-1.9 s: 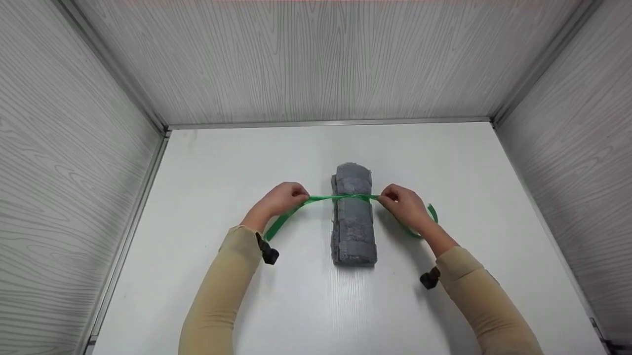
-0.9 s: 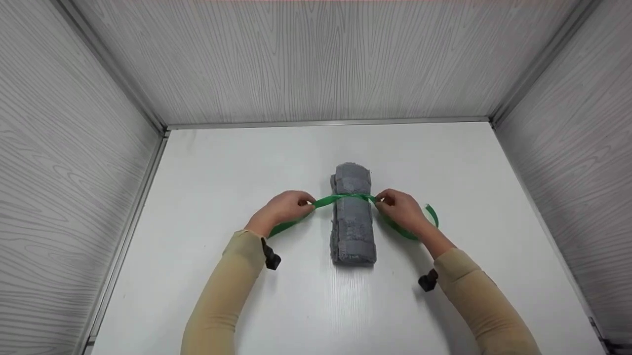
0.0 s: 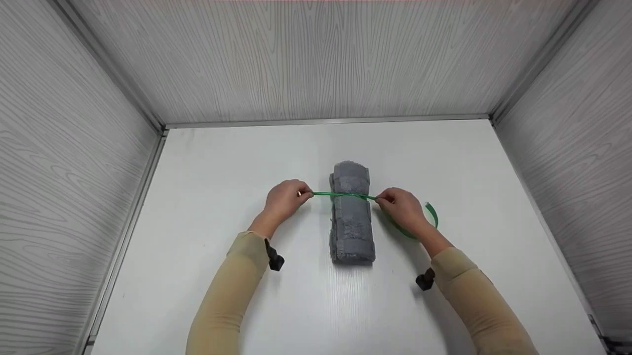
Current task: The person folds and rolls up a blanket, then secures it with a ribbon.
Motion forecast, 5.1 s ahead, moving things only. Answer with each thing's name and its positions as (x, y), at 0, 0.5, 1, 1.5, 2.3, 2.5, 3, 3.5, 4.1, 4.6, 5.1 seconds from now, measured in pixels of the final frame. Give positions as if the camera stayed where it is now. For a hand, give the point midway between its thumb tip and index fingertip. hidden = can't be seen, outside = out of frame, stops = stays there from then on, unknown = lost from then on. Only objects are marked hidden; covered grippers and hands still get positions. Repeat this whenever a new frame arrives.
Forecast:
left hand: (307, 192) (303, 195) (303, 197) (310, 203) (326, 192) (335, 186) (349, 180) (349, 187) (347, 181) stops
right hand: (373, 196) (377, 197) (377, 195) (378, 195) (378, 196) (378, 196) (378, 197) (378, 197) (379, 198) (386, 211) (398, 224)

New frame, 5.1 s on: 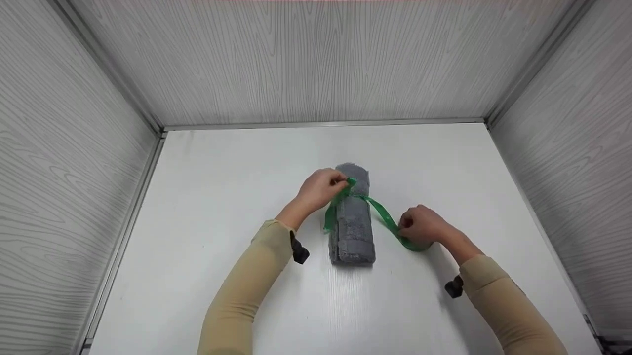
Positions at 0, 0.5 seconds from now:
right hand: (396, 226) (412, 199)

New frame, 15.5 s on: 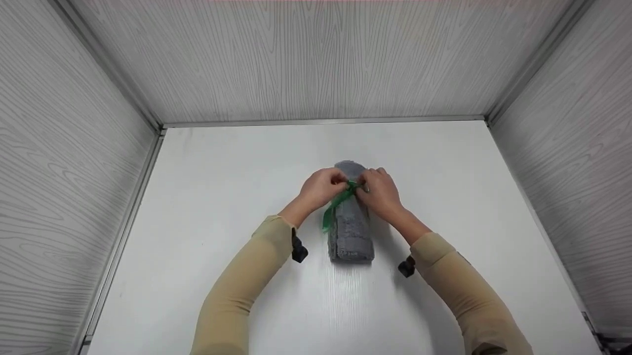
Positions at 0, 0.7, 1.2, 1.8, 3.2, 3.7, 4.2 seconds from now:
left hand: (344, 179) (343, 184) (342, 185) (344, 186) (329, 177) (321, 180) (318, 181)
right hand: (354, 181) (355, 184) (356, 175) (353, 179) (366, 176) (375, 181) (378, 185)

